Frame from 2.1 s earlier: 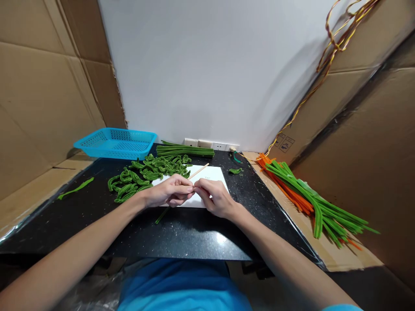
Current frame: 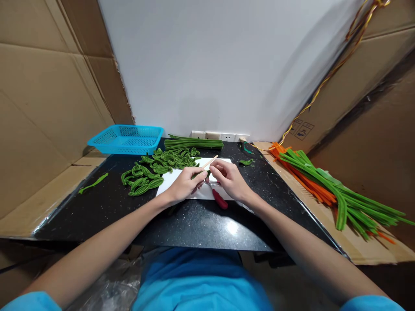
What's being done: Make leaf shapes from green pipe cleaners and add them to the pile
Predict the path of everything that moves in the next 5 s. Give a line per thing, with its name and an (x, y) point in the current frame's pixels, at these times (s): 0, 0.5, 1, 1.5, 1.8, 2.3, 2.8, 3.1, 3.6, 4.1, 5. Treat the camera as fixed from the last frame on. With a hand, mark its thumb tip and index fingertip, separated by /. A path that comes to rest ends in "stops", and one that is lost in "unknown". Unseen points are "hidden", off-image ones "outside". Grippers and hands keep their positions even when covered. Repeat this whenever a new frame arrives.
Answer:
green pipe cleaner: (206, 173) (204, 177) (204, 170) (204, 168) (203, 166) (198, 170) (201, 180) (205, 172) (207, 173) (207, 173) (208, 169)
left hand: (211, 172)/(206, 184) (211, 181)/(208, 187) (212, 174)/(207, 181) (206, 166)/(204, 171) (206, 164)/(204, 170) (210, 171)/(208, 178) (209, 175)/(204, 182) (207, 169)/(203, 181) (209, 174)/(207, 185) (209, 175)/(203, 187) (212, 177)/(207, 187)
right hand: (209, 167)/(212, 176) (209, 177)/(212, 183) (213, 167)/(218, 176) (209, 170)/(212, 176) (207, 168)/(215, 181) (206, 167)/(213, 181) (204, 174)/(205, 184) (209, 169)/(215, 180) (208, 165)/(217, 180) (209, 164)/(213, 177) (211, 165)/(211, 174)

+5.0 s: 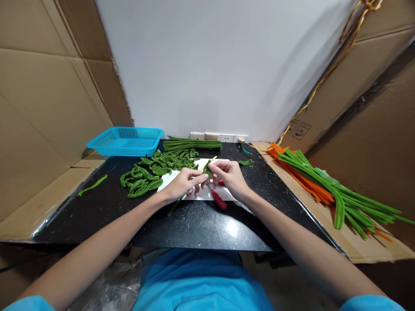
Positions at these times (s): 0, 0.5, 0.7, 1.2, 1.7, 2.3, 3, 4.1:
left hand: (210, 177)/(206, 187) (210, 178)/(204, 183) (209, 179)/(207, 183) (210, 180)/(204, 182) (206, 178)/(203, 180) (208, 172)/(204, 179) (208, 173)/(208, 181) (211, 176)/(212, 177)
right hand: (209, 165)/(210, 175) (205, 171)/(205, 173) (203, 174)/(205, 176) (205, 177)/(208, 179) (206, 178)/(209, 183) (207, 170)/(203, 169) (205, 172)/(206, 175) (207, 169)/(205, 176)

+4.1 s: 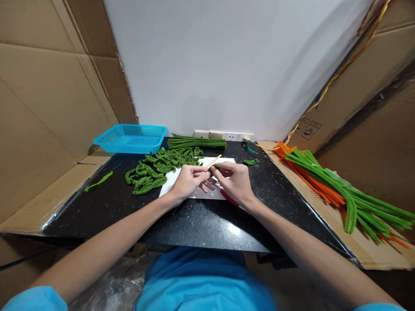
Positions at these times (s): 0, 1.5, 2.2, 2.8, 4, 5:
green pipe cleaner: (213, 168) (208, 161) (211, 170) stops
left hand: (217, 175)/(217, 176) (212, 165)/(212, 170) (211, 174)/(215, 171) (206, 171)/(211, 165) (217, 175)/(212, 176) (209, 162)/(210, 159)
right hand: (212, 168)/(210, 175) (215, 171)/(213, 156) (214, 171)/(212, 167) (214, 174)/(210, 164) (212, 171)/(207, 168) (219, 170)/(208, 168)

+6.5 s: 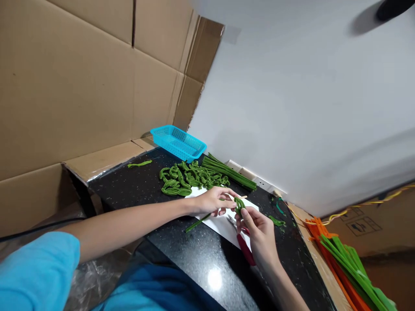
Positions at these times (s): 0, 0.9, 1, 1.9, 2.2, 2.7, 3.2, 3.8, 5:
green pipe cleaner: (239, 206) (239, 204) (238, 197) (227, 198) (227, 198) (227, 198) hidden hidden hidden
green pipe cleaner: (200, 221) (200, 221) (200, 221) (200, 221) (200, 221) (223, 218) (250, 212) (257, 213) (244, 211)
left hand: (243, 206)/(242, 202) (243, 208)/(234, 204) (241, 197)/(234, 195) (216, 183)/(219, 182) (223, 196)/(219, 198) (215, 214)/(211, 215) (247, 214)/(237, 213) (244, 216)/(231, 225) (242, 212)/(242, 201)
right hand: (241, 209)/(236, 217) (253, 206)/(247, 203) (255, 204)/(248, 205) (250, 213)/(248, 218) (248, 213)/(246, 217) (239, 253)/(242, 214) (246, 216)/(243, 205) (265, 208)/(257, 204) (242, 221)/(232, 203)

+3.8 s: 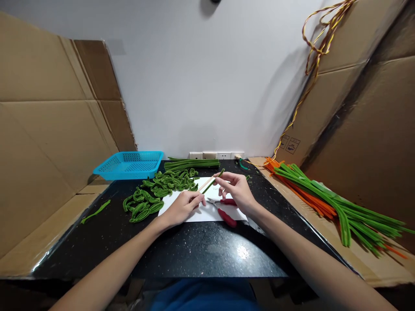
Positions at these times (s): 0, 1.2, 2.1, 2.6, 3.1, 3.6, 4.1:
left hand: (207, 195)/(204, 207) (204, 193)/(202, 183) (206, 193)/(202, 194) (198, 184)/(194, 187) (200, 186)/(195, 188) stops
right hand: (215, 179)/(213, 178) (212, 198)/(199, 190) (212, 200)/(198, 197) (207, 191)/(204, 184) (209, 189)/(208, 184) (212, 187)/(208, 188) (211, 189)/(210, 185)

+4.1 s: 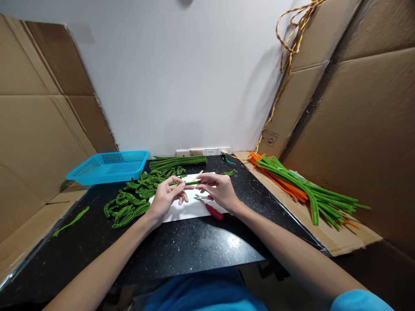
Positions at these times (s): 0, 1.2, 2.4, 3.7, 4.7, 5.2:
green pipe cleaner: (191, 183) (191, 196) (183, 185) (178, 189) (185, 190) (194, 200)
red-handled pliers: (211, 206) (211, 206) (208, 205) (195, 191) (198, 199) (202, 202)
left hand: (187, 183)/(182, 185) (195, 191)/(192, 194) (182, 182)/(183, 182) (183, 179)/(184, 180) (187, 187)/(185, 192) (194, 199)/(195, 202)
right hand: (196, 185)/(196, 181) (190, 189)/(191, 191) (200, 213)/(205, 195) (201, 196)/(192, 197) (203, 209)/(194, 208) (200, 216)/(196, 214)

